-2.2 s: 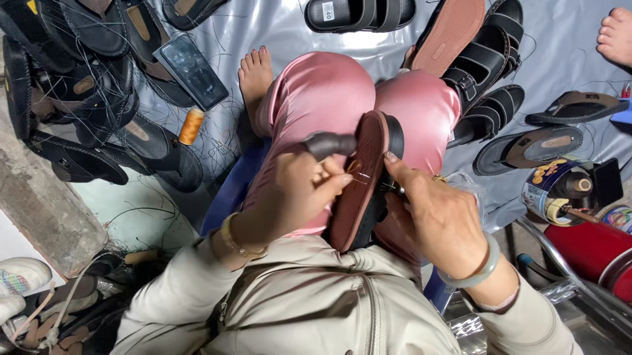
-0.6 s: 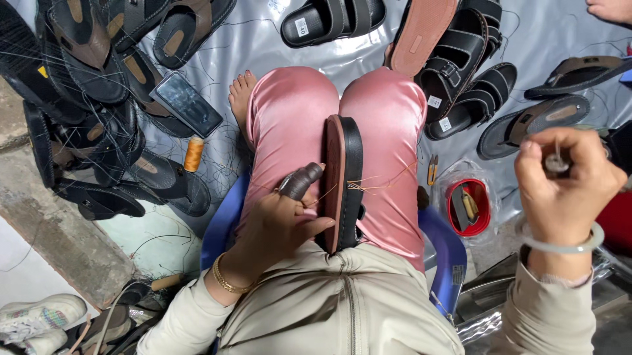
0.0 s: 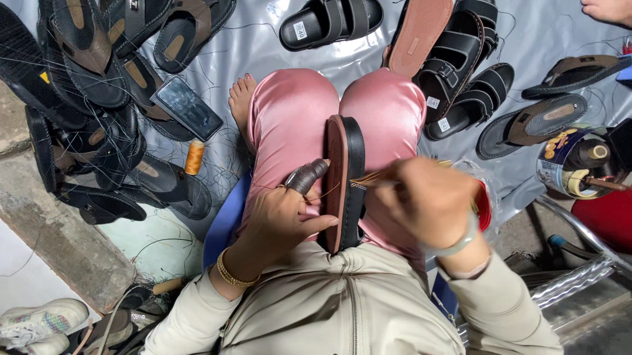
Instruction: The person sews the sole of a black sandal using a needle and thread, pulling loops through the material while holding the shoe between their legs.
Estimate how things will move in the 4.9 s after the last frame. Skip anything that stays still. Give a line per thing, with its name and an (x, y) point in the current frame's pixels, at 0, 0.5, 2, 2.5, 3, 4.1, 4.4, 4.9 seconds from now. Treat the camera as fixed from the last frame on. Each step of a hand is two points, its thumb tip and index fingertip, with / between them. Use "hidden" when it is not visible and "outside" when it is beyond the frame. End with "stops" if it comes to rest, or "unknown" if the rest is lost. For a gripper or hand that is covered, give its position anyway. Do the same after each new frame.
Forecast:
black sandal with reddish-brown sole: (345, 182) (346, 186) (336, 195) (337, 211) (337, 205) (338, 185) (320, 187) (321, 189)
wooden-handled sewing awl: (397, 187) (430, 204) (363, 199) (365, 213) hidden (383, 183) (361, 184) (377, 200)
length of orange thread: (367, 180) (380, 184) (343, 182) (347, 201) (366, 194) hidden hidden (305, 180)
left hand: (339, 223)/(315, 206) (302, 228)/(304, 202) (218, 158)/(217, 167) (318, 234)/(296, 227) (339, 212)/(314, 127) (353, 209)/(351, 117) (333, 211)/(289, 191) (364, 311)/(341, 324)
right hand: (388, 175)/(391, 177) (399, 202)/(399, 181) (339, 204)/(351, 198) (340, 218)/(356, 216) (421, 215)/(415, 181) (377, 196)/(366, 183) (371, 207)/(360, 180) (334, 242)/(346, 246)

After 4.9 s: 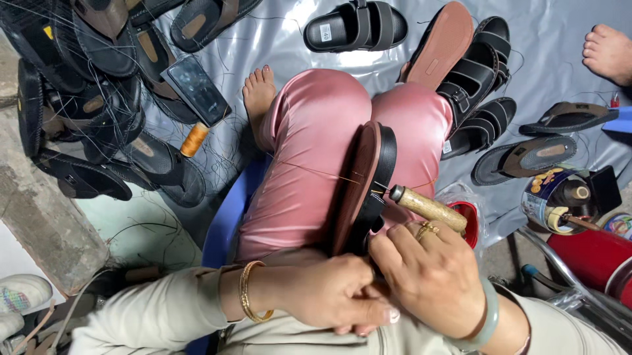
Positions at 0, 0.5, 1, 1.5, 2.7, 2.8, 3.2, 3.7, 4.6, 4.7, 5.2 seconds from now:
black sandal with reddish-brown sole: (365, 187) (376, 176) (372, 185) (374, 185) (369, 190) (369, 190) (369, 190) (371, 189) (376, 188) (380, 178) (373, 185)
wooden-handled sewing awl: (425, 206) (411, 197) (430, 205) (452, 214) hidden hidden (430, 211) (439, 187) (420, 185) (413, 186) (443, 193)
length of orange thread: (341, 177) (276, 156) (364, 177) (391, 200) (434, 186) (440, 183) (393, 185) (335, 169) (354, 168) (356, 168) (369, 168)
left hand: (393, 318)/(366, 328) (347, 268)/(366, 240) (379, 211)/(356, 174) (366, 248)/(368, 221) (331, 247)/(323, 230) (340, 240)/(355, 231) outside (274, 99)/(253, 80) (346, 188)/(348, 162) (352, 233)/(370, 196) (383, 200)/(367, 136)
right hand: (376, 243)/(383, 249) (409, 202)/(403, 170) (421, 207)/(400, 166) (451, 221)/(445, 226) (620, 182)/(626, 165) unknown

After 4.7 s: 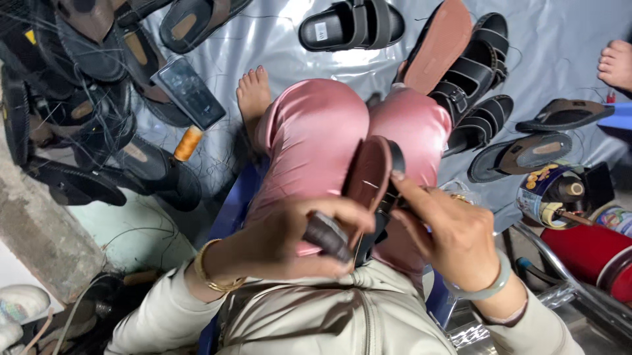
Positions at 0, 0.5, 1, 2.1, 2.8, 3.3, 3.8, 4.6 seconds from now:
black sandal with reddish-brown sole: (373, 192) (367, 199) (369, 203) (361, 210) (361, 210) (367, 209) (370, 207) (374, 209)
wooden-handled sewing awl: (407, 202) (437, 209) (469, 217) (426, 264) (505, 234) (426, 237) hidden hidden
length of orange thread: (349, 183) (362, 185) (402, 203) (380, 245) (404, 230) (417, 219) (356, 217) (361, 223)
left hand: (346, 255)/(364, 218) (377, 216)/(359, 152) (373, 245)/(351, 205) (338, 285)/(317, 284) (249, 102)/(243, 93) (372, 240)/(381, 176) (373, 234)/(386, 175) (368, 239)/(348, 228)
right hand: (396, 210)/(398, 178) (412, 211)/(395, 174) (440, 220)/(456, 229) (412, 261)/(411, 237) (481, 237)/(495, 220) (416, 244)/(397, 225) (399, 231)/(399, 225) (411, 239)/(397, 214)

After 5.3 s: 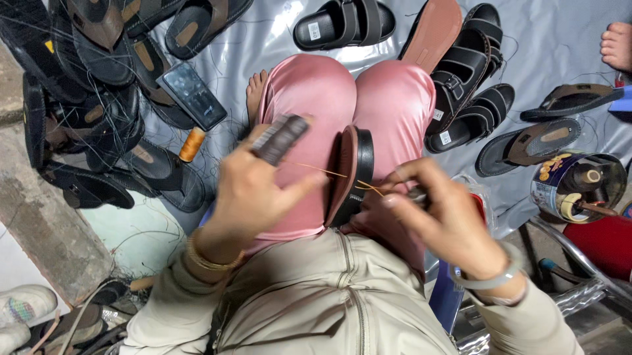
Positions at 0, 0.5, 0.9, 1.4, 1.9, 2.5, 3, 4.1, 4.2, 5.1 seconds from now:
black sandal with reddish-brown sole: (351, 177) (353, 175) (352, 175) (346, 173) (346, 173) (346, 174) (354, 174) (373, 175) (362, 172) (353, 194)
wooden-handled sewing awl: (415, 195) (407, 223) (391, 203) hidden hidden (420, 190) hidden (439, 200) (513, 207) hidden
length of orange thread: (355, 181) (380, 182) (367, 183) (382, 190) (371, 187) (399, 155) (343, 172) (371, 176) (397, 176) (349, 222)
left hand: (320, 178)/(307, 129) (352, 204)/(348, 153) (352, 203)/(350, 153) (324, 209)/(327, 210) outside/(253, 9) (348, 200)/(342, 120) (364, 198)/(363, 127) (398, 185)/(346, 167) (381, 179)/(344, 166) (358, 228)/(356, 166)
right hand: (395, 195)/(398, 182) (404, 198)/(392, 190) (366, 196)/(376, 195) (501, 192)/(511, 167) (442, 195)/(451, 213) (411, 203)/(381, 178) (396, 205)/(394, 185) (438, 204)/(410, 167) (489, 217)/(457, 173) (368, 266)/(376, 233)

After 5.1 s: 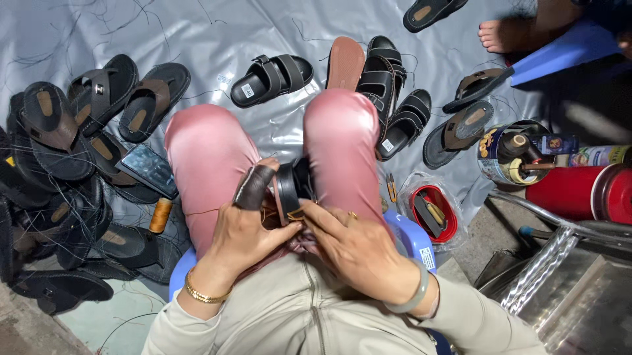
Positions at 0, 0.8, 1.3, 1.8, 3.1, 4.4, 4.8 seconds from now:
black sandal with reddish-brown sole: (284, 192) (289, 176) (289, 176) (289, 176) (289, 176) (278, 171) (297, 167)
length of orange thread: (281, 213) (256, 179) (345, 176) (345, 176) (345, 176) (264, 184) (272, 183)
small orange-handled thread snips: (391, 188) (391, 188) (391, 188) (394, 181) (419, 143) hidden hidden
left hand: (299, 222)/(274, 165) (153, 77)/(182, 74) (173, 178)/(165, 169) (190, 216)/(189, 196) unknown
right hand: (308, 245)/(307, 216) (357, 189)/(372, 201) (448, 166)/(443, 159) (389, 195)/(389, 186) (435, 136)/(431, 135) (317, 191)/(292, 175) (332, 186)/(298, 163)

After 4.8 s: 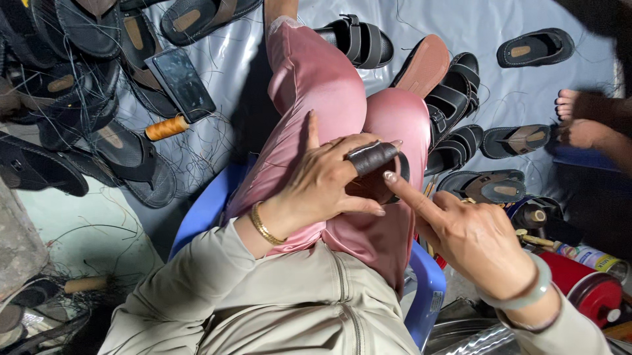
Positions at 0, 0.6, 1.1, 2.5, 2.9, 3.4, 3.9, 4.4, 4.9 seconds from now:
black sandal with reddish-brown sole: (378, 176) (379, 173) (378, 175) (373, 173) (368, 180) (369, 183) (355, 184) stops
wooden-handled sewing awl: (425, 209) (417, 208) hidden hidden (447, 267) (410, 241) hidden hidden hidden
length of orange thread: (351, 185) (362, 187) (369, 188) (365, 192) (391, 203) (373, 201) (392, 242) (340, 202) (322, 204)
left hand: (381, 215)/(394, 147) (360, 226)/(355, 198) (378, 207)/(364, 159) (366, 206)/(362, 179) (364, 216)/(376, 189) (367, 214)/(359, 175) (323, 253)/(302, 246) (251, 40)/(277, 46) (329, 197)/(317, 134)
right hand: (413, 216)/(393, 178) (400, 212)/(406, 179) (423, 209)/(403, 177) (414, 218)/(397, 188) (443, 274)/(436, 251) (395, 231)/(392, 216) (515, 304)/(507, 273) (438, 259)/(438, 278) (404, 251)/(395, 224)

